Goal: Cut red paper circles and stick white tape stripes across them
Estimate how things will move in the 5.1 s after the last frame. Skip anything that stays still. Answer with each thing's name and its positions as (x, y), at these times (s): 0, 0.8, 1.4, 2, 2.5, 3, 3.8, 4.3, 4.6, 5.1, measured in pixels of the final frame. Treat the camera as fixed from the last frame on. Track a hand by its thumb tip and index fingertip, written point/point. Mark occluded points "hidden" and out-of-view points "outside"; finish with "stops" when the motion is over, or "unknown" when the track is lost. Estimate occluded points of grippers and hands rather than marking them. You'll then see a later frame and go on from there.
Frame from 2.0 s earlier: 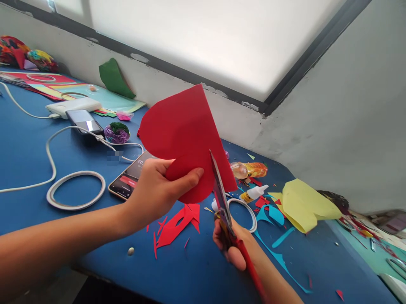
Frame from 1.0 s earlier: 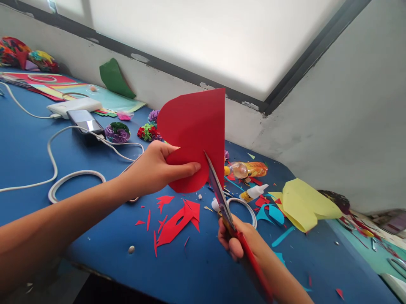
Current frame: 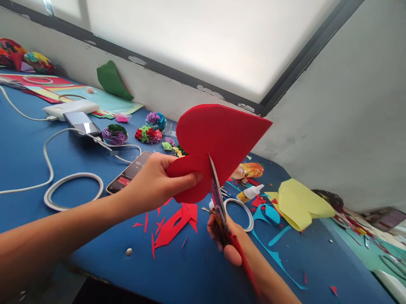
red paper sheet: (217, 142) (218, 146) (219, 147) (215, 150) (229, 151) (238, 159) (237, 165) (230, 167) (224, 180) (189, 191)
left hand: (202, 176)/(198, 181) (205, 179)/(199, 188) (201, 180)/(194, 185) (193, 180)/(187, 184) (197, 165)/(193, 173) (204, 178)/(201, 189) (202, 179)/(195, 188) (198, 177)/(191, 182) (194, 178)/(187, 185) (193, 181)/(179, 187)
right hand: (210, 233)/(208, 227) (221, 237)/(214, 231) (231, 241)/(219, 232) (232, 243)/(222, 235) unknown

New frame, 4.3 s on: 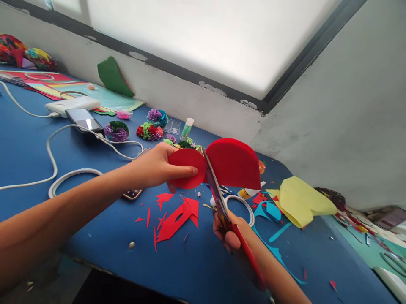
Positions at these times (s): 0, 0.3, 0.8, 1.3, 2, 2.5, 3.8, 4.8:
red-handled scissors: (223, 212) (223, 212) (224, 207) (226, 204) (254, 187) (265, 193) (224, 204) (224, 203)
red paper sheet: (232, 163) (226, 175) (191, 187) (192, 176) (189, 182) (192, 185) (218, 125) (220, 146)
red paper circle: hidden (183, 168) (183, 169) (187, 198) (214, 228) (211, 239) stops
left hand: (199, 172)/(193, 178) (195, 174)/(189, 180) (195, 177)/(181, 182) (187, 205)/(173, 197) (222, 235)/(210, 230) (209, 170)/(197, 161) (197, 138)/(194, 134) (211, 160)/(205, 156)
right hand: (230, 231)/(219, 227) (212, 221)/(220, 229) (225, 211)/(219, 221) (224, 208)/(220, 218) (261, 195)/(236, 199) (272, 210)/(239, 205) (226, 218)/(212, 215) (230, 230)/(211, 217)

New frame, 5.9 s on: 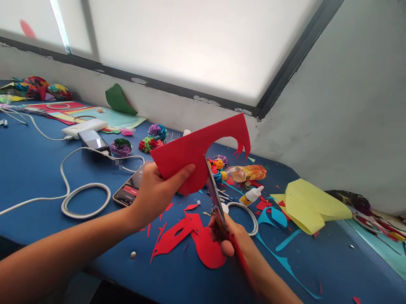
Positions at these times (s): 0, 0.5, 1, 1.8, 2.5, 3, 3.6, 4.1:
red paper sheet: (193, 149) (201, 151) (201, 153) (200, 155) (203, 162) stops
left hand: (194, 166)/(193, 162) (192, 159)/(199, 166) (202, 172)/(200, 170) (201, 173)/(198, 172) (203, 175)/(201, 170) (202, 176)/(199, 170) (201, 176)/(199, 171) (196, 177)/(196, 170)
right hand: (211, 230)/(209, 229) (224, 234)/(211, 225) (227, 240)/(212, 226) (228, 233)/(215, 229) (233, 242)/(215, 229) (228, 242)/(213, 230) (228, 237)/(220, 232) (223, 238)/(218, 232)

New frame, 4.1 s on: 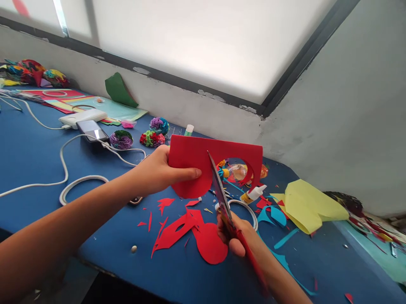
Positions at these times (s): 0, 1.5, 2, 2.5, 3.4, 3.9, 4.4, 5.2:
red-handled scissors: (226, 211) (226, 212) (227, 212) (224, 219) (219, 229) (220, 229) (221, 229) (226, 222)
red paper sheet: (211, 159) (212, 161) (216, 163) (211, 157) (210, 158) (210, 159) (214, 163) (218, 166)
left hand: (202, 173)/(202, 166) (197, 162)/(196, 167) (207, 171)/(197, 182) (202, 164)/(197, 177) (199, 167)/(191, 184) (200, 169)/(190, 189) (201, 173)/(187, 193) (204, 171)/(190, 185)
right hand: (227, 236)/(219, 228) (220, 222)/(222, 230) (215, 235)/(210, 225) (208, 240)/(202, 231) (216, 242)/(195, 239) unknown

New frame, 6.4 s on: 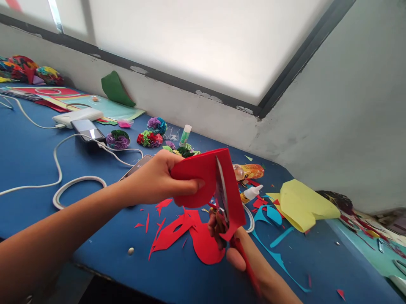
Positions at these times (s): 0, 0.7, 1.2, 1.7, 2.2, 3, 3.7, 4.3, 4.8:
red paper sheet: (211, 179) (209, 180) (209, 180) (200, 180) (193, 179) (194, 164) (206, 173) (199, 178) (188, 182)
left hand: (200, 185)/(192, 192) (203, 186)/(198, 193) (203, 187)/(197, 194) (200, 187)/(186, 193) (192, 188)/(182, 194) (194, 165)/(184, 172) (207, 183)/(200, 189) (197, 182)/(186, 189) (187, 184)/(177, 189)
right hand: (209, 218)/(206, 226) (215, 219)/(204, 231) (214, 213)/(208, 230) (205, 233)/(208, 231) (217, 236)/(218, 240) (238, 240)/(220, 232) (217, 232)/(211, 226) (214, 233)/(214, 233) (214, 229)/(218, 240)

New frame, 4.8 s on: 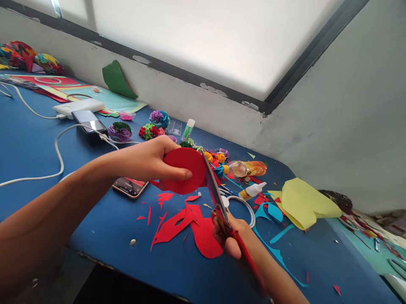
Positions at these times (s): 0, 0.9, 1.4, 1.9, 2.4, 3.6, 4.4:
red-handled scissors: (221, 213) (218, 216) (222, 206) (218, 186) (238, 175) (247, 175) (251, 171)
red paper sheet: (193, 176) (163, 200) (165, 209) (165, 209) (165, 209) (205, 203) (216, 198)
red paper circle: hidden (179, 177) (183, 176) (191, 212) (221, 232) (214, 232) (214, 232)
red paper scrap with slit: (172, 225) (172, 225) (172, 225) (172, 225) (172, 225) (169, 226) (179, 213)
left hand: (192, 177)/(181, 183) (179, 186)/(168, 186) (189, 181)/(178, 186) (193, 216)/(178, 211) (225, 241)/(210, 233) (191, 216)/(192, 194) (198, 189)/(194, 193)
right hand: (217, 224)/(219, 234) (211, 233)/(220, 237) (215, 221)/(217, 221) (220, 203)/(224, 199) (232, 189)/(236, 187) (241, 184)/(241, 183) (245, 183)/(246, 182)

